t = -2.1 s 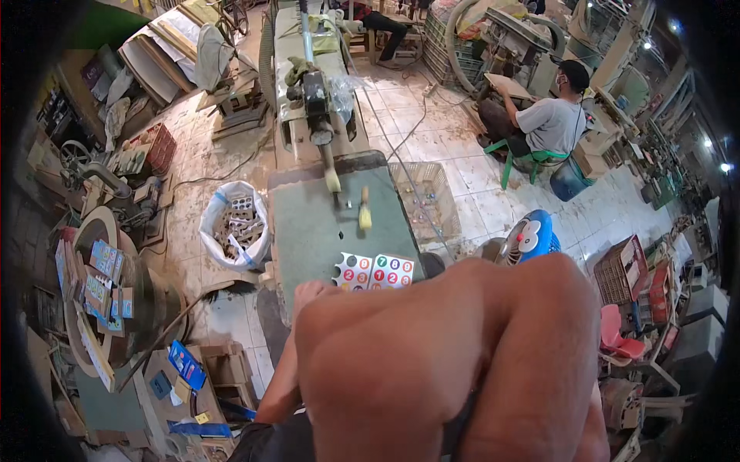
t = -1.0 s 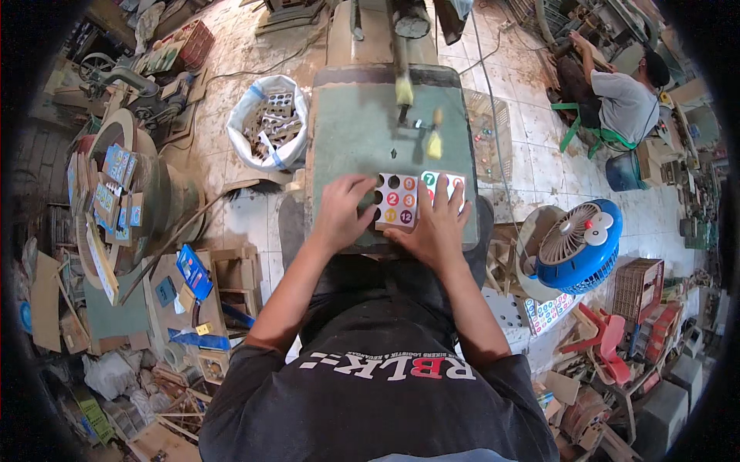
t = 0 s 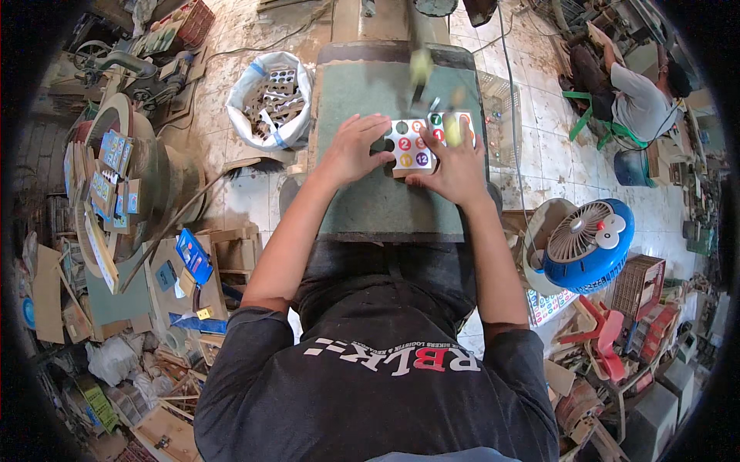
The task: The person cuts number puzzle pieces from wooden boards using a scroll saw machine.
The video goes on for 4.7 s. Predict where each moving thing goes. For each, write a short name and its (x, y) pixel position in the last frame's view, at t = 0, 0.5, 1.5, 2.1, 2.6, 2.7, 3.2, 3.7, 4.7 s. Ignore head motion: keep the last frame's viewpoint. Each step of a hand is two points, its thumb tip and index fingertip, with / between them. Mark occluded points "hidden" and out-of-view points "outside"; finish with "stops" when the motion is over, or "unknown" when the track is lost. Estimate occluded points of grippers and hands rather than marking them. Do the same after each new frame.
wooden board with colorful number circles: (428, 143) (429, 137) (429, 127) (422, 116) (418, 112) (418, 113) (420, 116) (421, 118) (432, 122)
left hand: (387, 158)/(389, 124) (393, 155)/(390, 123) (390, 142)/(392, 124) (397, 146)/(390, 129) (398, 148)/(388, 131) (397, 147)/(388, 131) (410, 158)/(392, 129) (407, 155)/(389, 124) (396, 150)/(393, 115)
right hand: (410, 182)/(422, 132) (418, 176)/(426, 128) (409, 154)/(426, 129) (416, 152)/(421, 122) (419, 149)/(418, 110) (424, 147)/(422, 105) (432, 168)/(426, 131) (427, 173)/(429, 130) (413, 172)/(429, 133)

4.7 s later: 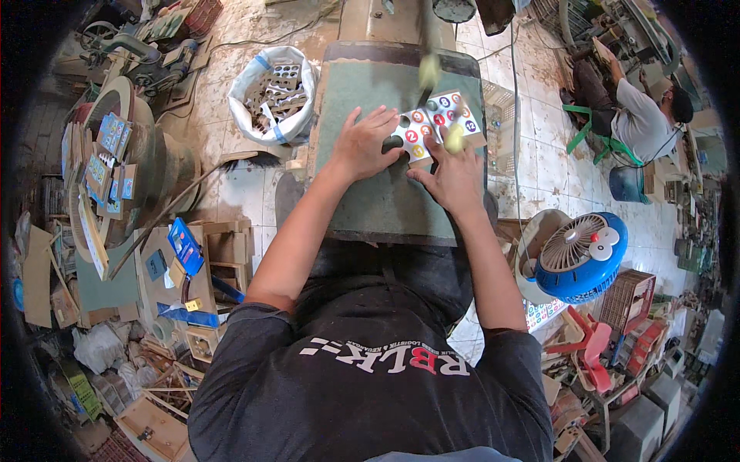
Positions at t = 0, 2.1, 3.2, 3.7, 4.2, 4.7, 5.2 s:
wooden board with colorful number circles: (434, 127) (436, 145) (433, 151) (431, 158) (425, 161) (419, 166) (416, 167)
left hand: (396, 152)/(396, 117) (386, 166)/(400, 124) (384, 159)/(392, 129) (380, 153)/(394, 127) (377, 145)/(396, 121) (414, 218)/(391, 153) (385, 213)/(386, 149)
right hand: (412, 175)/(430, 137) (411, 172)/(417, 131) (405, 176)/(415, 135) (399, 173)/(416, 137) (392, 166)/(416, 134) (407, 158)/(417, 138) (410, 157)/(419, 139)

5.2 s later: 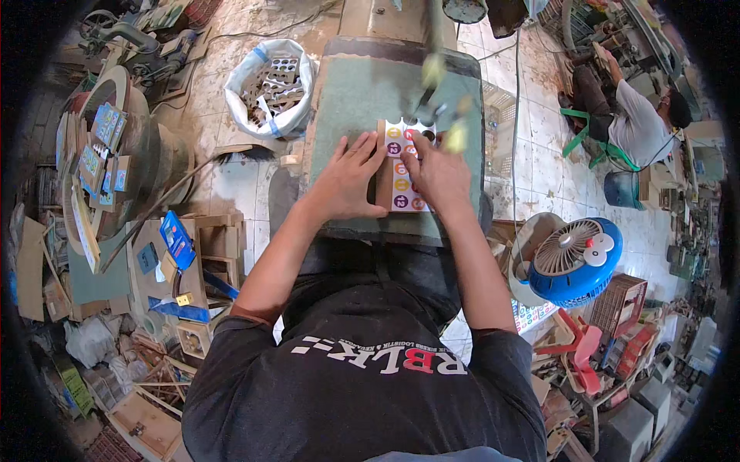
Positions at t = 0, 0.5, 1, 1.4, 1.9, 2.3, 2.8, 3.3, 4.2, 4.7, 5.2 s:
wooden board with colorful number circles: (412, 165) (402, 165) (398, 164) (394, 162) (385, 157) (379, 155) (379, 148) (377, 144) (378, 135) (380, 131) (381, 127)
left hand: (379, 210)/(382, 146) (363, 202)/(379, 140) (356, 201)/(374, 149) (380, 213)/(381, 152) (393, 206)/(383, 149) (379, 203)/(381, 145) (366, 197)/(377, 142) (371, 185)/(379, 136) (378, 168)/(378, 131) (376, 162)/(379, 125) (372, 155)/(382, 120)

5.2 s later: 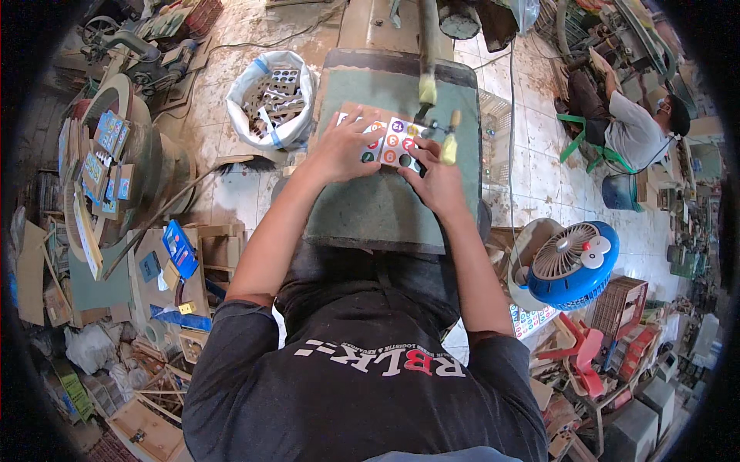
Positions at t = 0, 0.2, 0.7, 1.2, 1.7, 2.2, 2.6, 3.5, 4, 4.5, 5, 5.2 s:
wooden board with colorful number circles: (382, 137) (385, 136) (388, 131) (389, 130) (388, 127) (389, 119) (394, 119) (402, 120) (402, 117) (401, 116) (397, 115) (388, 118)
left hand: (373, 165)/(383, 131) (372, 162)/(384, 129) (368, 157)/(390, 129) (369, 151)/(390, 129) (382, 163)/(370, 129) (390, 167)/(371, 127) (385, 163)/(377, 122) (381, 160)/(388, 144) (383, 157)/(388, 141) (379, 150)/(379, 135) (373, 150)/(371, 135) (360, 154)/(362, 140)
right hand: (402, 172)/(411, 150) (402, 171)/(411, 148) (406, 176)/(411, 149) (402, 176)/(412, 150) (404, 174)/(410, 151) (410, 166)/(413, 148) (405, 167)/(409, 150) (401, 163)/(408, 149) (398, 163)/(408, 143) (421, 161)/(433, 131) (424, 156)/(429, 143) (481, 160)/(481, 159)

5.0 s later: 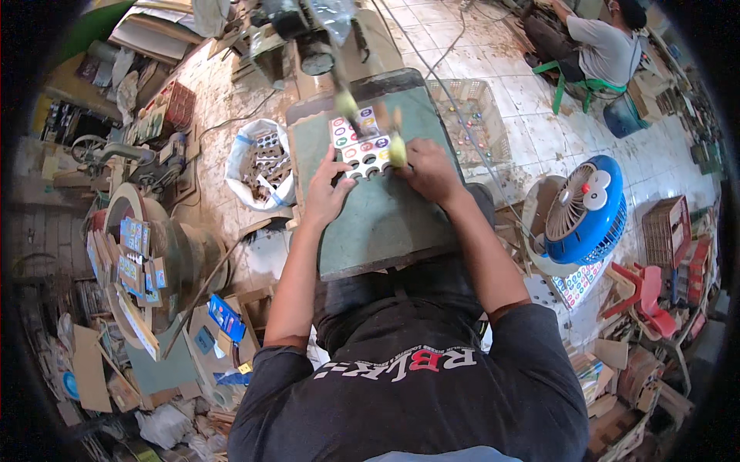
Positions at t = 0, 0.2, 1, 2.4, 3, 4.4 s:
wooden board with colorful number circles: (361, 142) (356, 148) (387, 151) (379, 145) (363, 145) (378, 141)
left hand: (353, 182)/(346, 169) (345, 189)/(341, 177) (355, 182)/(349, 154) (369, 178)/(358, 156) (379, 181)/(355, 170) (372, 177)/(359, 155)
right hand: (401, 169)/(402, 154) (458, 148)/(459, 147) (480, 217)/(480, 211) (391, 186)/(392, 161) (402, 174)/(388, 151) (396, 181)/(392, 145)

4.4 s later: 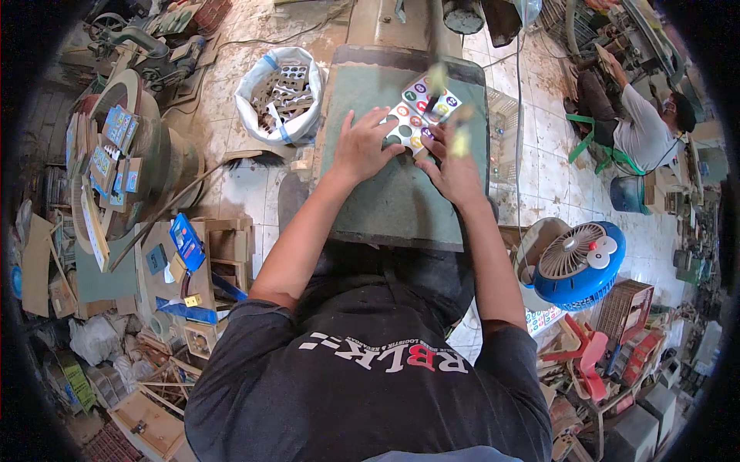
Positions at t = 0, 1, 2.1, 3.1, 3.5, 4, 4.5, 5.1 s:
wooden board with colorful number circles: (421, 117) (430, 118) (436, 122) (439, 130) (442, 132) (444, 135) (444, 139) (446, 147)
left hand: (399, 149)/(395, 122) (398, 147)/(398, 116) (403, 157)/(397, 115) (403, 154)/(404, 111) (402, 156)/(408, 123) stops
right hand: (421, 162)/(434, 127) (420, 160)/(426, 138) (417, 157)/(426, 142) (416, 157)/(426, 123) (415, 158)/(422, 130) (414, 159)/(418, 129) (416, 162)/(424, 132) (410, 160)/(425, 134)

